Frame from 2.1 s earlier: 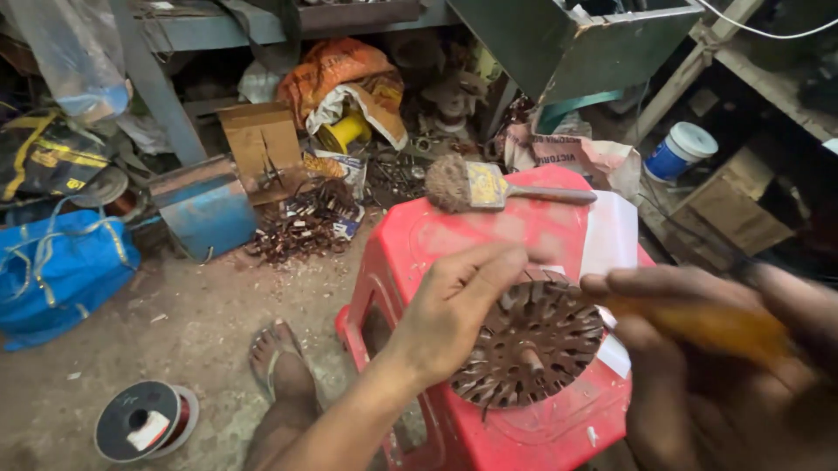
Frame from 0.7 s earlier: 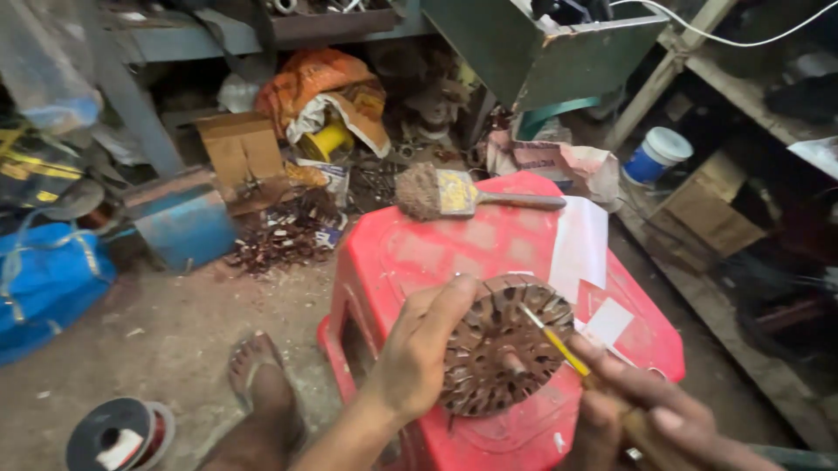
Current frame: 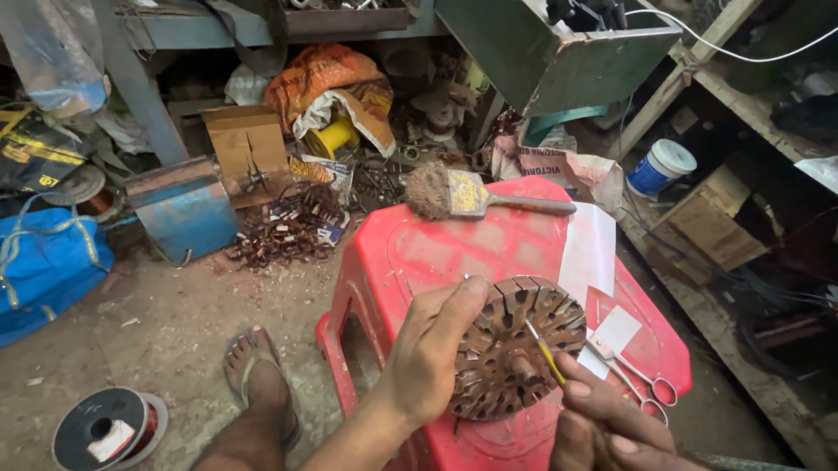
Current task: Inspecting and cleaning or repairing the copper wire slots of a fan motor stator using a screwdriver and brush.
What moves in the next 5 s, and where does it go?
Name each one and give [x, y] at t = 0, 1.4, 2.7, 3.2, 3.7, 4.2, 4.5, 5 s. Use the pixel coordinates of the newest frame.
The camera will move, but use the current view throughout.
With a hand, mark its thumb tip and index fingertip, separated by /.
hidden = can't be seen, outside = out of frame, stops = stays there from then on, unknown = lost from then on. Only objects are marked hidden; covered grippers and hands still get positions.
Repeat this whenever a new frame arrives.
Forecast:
round slotted fan motor stator: [513, 348] [520, 350] [517, 358] [523, 362] [526, 349] [523, 351] stops
yellow-handled screwdriver: [576, 400] [605, 406] [663, 392] [618, 390] [632, 386] [657, 377] [651, 375] [639, 384]
left hand: [470, 284]/[494, 332] [469, 281]/[505, 320] [449, 293]/[506, 309] [479, 247]/[535, 323] [476, 250]/[544, 298] [483, 260]/[538, 309] [483, 260]/[534, 309] [484, 271]/[526, 310]
right hand: [580, 420]/[624, 422] [613, 407]/[651, 413] [716, 384]/[654, 359] [685, 425]/[618, 382] unknown

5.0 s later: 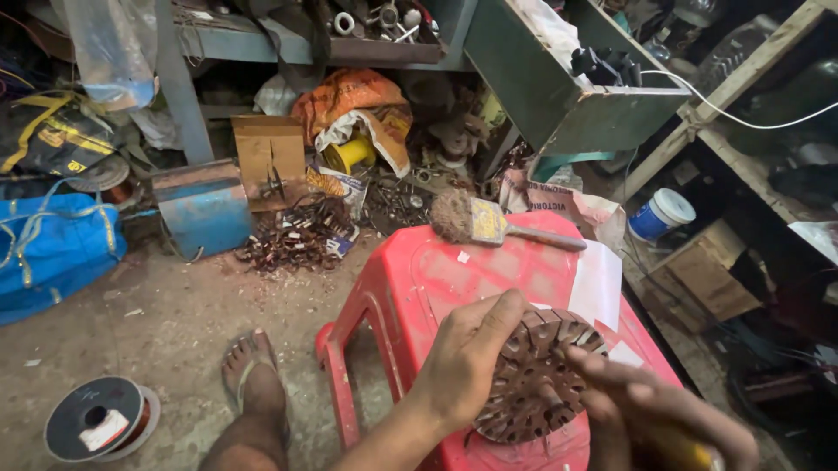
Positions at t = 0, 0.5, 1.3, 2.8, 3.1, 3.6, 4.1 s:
round slotted fan motor stator: [538, 375] [547, 383] [554, 387] [544, 383] [546, 380] stops
yellow-handled screwdriver: [642, 416] [635, 411] [631, 416] [709, 397] [729, 423] [623, 428] [577, 397]
left hand: [512, 296]/[544, 336] [525, 308]/[549, 315] [556, 322]/[566, 344] [521, 324]/[548, 326] [520, 322]/[553, 318] [520, 332]/[552, 315] [525, 336]/[551, 310]
right hand: [624, 398]/[643, 379] [635, 396]/[670, 382] [713, 450]/[680, 421] [680, 371]/[698, 372] [706, 394]/[727, 395] [598, 396]/[624, 402] [560, 422]/[588, 423]

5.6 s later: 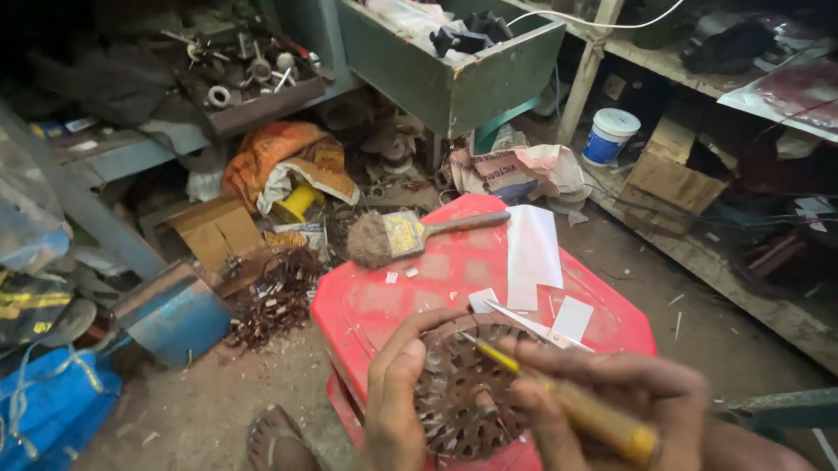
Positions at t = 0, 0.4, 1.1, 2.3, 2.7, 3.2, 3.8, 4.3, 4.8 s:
round slotted fan motor stator: [473, 390] [476, 394] [470, 403] [478, 422] [478, 415] [474, 408] [464, 405] [486, 396] [487, 389]
yellow-handled screwdriver: [563, 395] [545, 322] [575, 389] [521, 293] [506, 293] [643, 357] [556, 410] [515, 367] [498, 379]
left hand: [413, 348]/[457, 318] [425, 342]/[464, 318] [420, 356]/[459, 339] [443, 349]/[473, 367] [446, 344]/[475, 354] [435, 344]/[463, 330] [432, 356]/[459, 329] [441, 348]/[470, 337] [441, 345]/[462, 311]
right hand: [539, 371]/[596, 361] [510, 337]/[574, 287] [539, 360]/[613, 326] [510, 304]/[524, 232] [499, 301]/[498, 232] [562, 342]/[607, 287] [518, 387]/[535, 357] [540, 430]/[537, 401] [492, 461]/[507, 465]

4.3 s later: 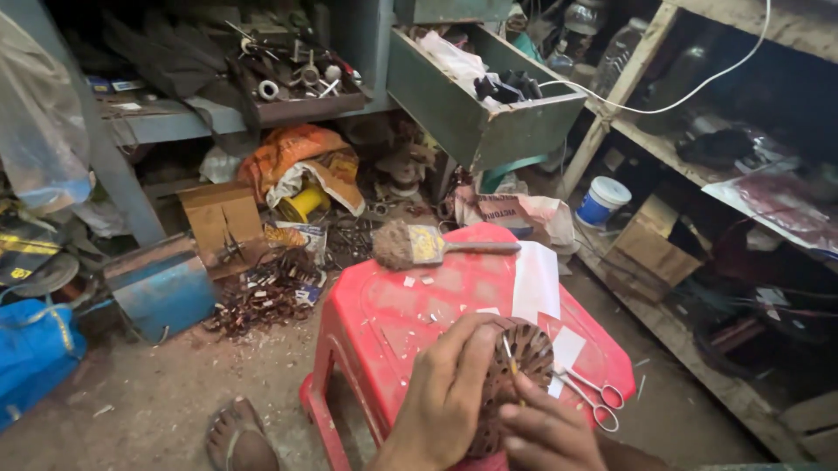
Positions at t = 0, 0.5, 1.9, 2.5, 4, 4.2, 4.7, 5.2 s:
round slotted fan motor stator: [511, 382] [512, 376] [488, 389] [492, 384] [489, 386] [486, 387] [483, 379] [487, 368]
yellow-handled screwdriver: [517, 377] [519, 371] [591, 372] [553, 417] [573, 422] [568, 418] [498, 414] [504, 427]
left hand: [479, 334]/[499, 332] [480, 331]/[495, 309] [433, 318]/[490, 326] [431, 318]/[484, 327] [443, 330]/[453, 325] [438, 329]/[461, 328] [414, 331]/[451, 337] [432, 329]/[475, 336]
right hand: [533, 437]/[535, 409] [506, 442]/[523, 443] [552, 359]/[591, 339] [543, 404]/[586, 410] [538, 389]/[566, 388] [534, 387]/[557, 384] [486, 462]/[514, 438] outside/[531, 444]

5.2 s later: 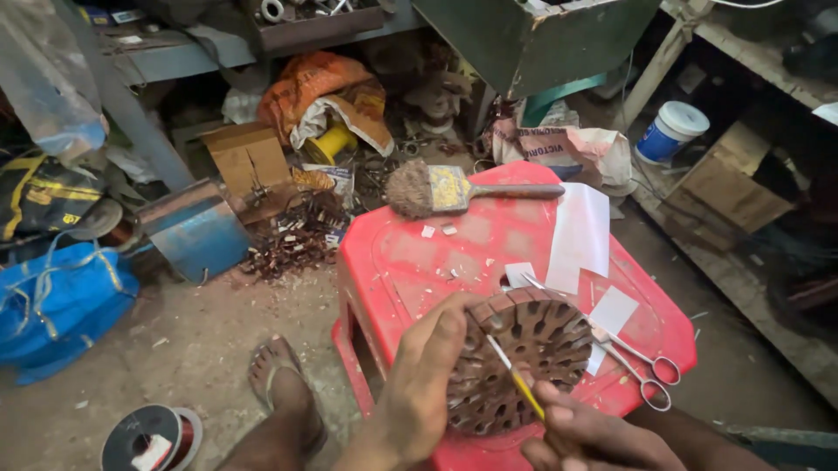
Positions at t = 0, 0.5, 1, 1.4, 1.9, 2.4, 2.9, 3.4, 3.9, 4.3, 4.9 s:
round slotted fan motor stator: [516, 361] [518, 368] [507, 373] [498, 388] [501, 390] [511, 391] [529, 388] [532, 366] [511, 363] [520, 360] [524, 379]
yellow-handled screwdriver: [534, 402] [597, 415] [650, 414] [672, 332] [626, 348] [674, 400] [601, 382] [545, 348] [562, 360] [522, 361] [603, 379]
left hand: [443, 311]/[502, 315] [461, 323]/[508, 300] [464, 328]/[502, 307] [463, 339]/[501, 320] [462, 339]/[493, 306] [472, 342]/[496, 299] [480, 333]/[507, 295] [475, 325]/[507, 285] [432, 301]/[483, 286] [436, 307]/[506, 290] [441, 284]/[533, 320]
right hand: [589, 457]/[566, 423] [572, 414]/[622, 394] [655, 441]/[681, 408] [742, 363]/[696, 338] [663, 337]/[663, 317] [627, 366]/[648, 360] [601, 390]/[646, 377] [605, 399]/[581, 353] [594, 382]/[616, 344] [577, 432]/[575, 389] [613, 405]/[627, 380]

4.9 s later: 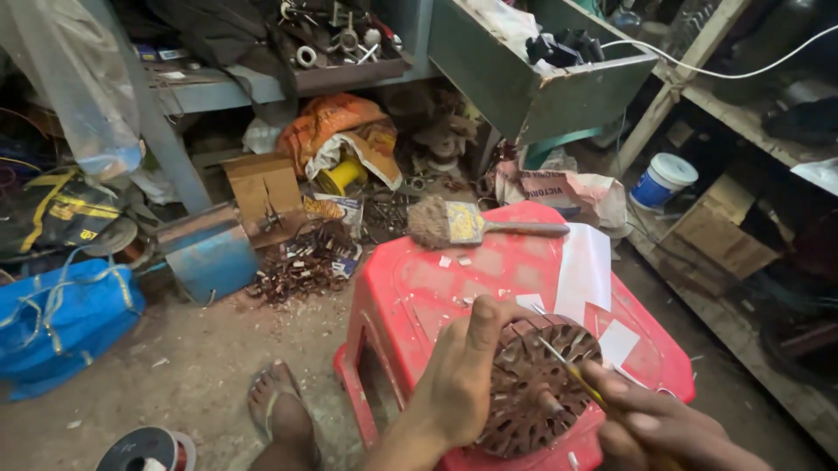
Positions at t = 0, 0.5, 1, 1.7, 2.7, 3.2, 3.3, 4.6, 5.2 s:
round slotted fan motor stator: [538, 386] [522, 391] [521, 400] [524, 402] [519, 397] [522, 399] [520, 403] stops
yellow-handled screwdriver: [602, 399] [543, 385] [561, 399] [551, 430] [624, 417] [627, 418] [619, 415] [635, 384] [585, 371]
left hand: [472, 300]/[544, 338] [469, 315]/[524, 339] [461, 329]/[519, 325] [454, 331]/[519, 325] [448, 316]/[520, 317] [460, 324]/[523, 318] [463, 326]/[523, 316] [466, 325]/[524, 316] [456, 326]/[516, 311]
right hand: [612, 423]/[624, 400] [536, 446]/[548, 441] [552, 459]/[568, 442] outside [592, 372]/[616, 386] [591, 379]/[618, 391] [602, 380]/[624, 390] [588, 360]/[689, 336] [574, 372]/[652, 357]

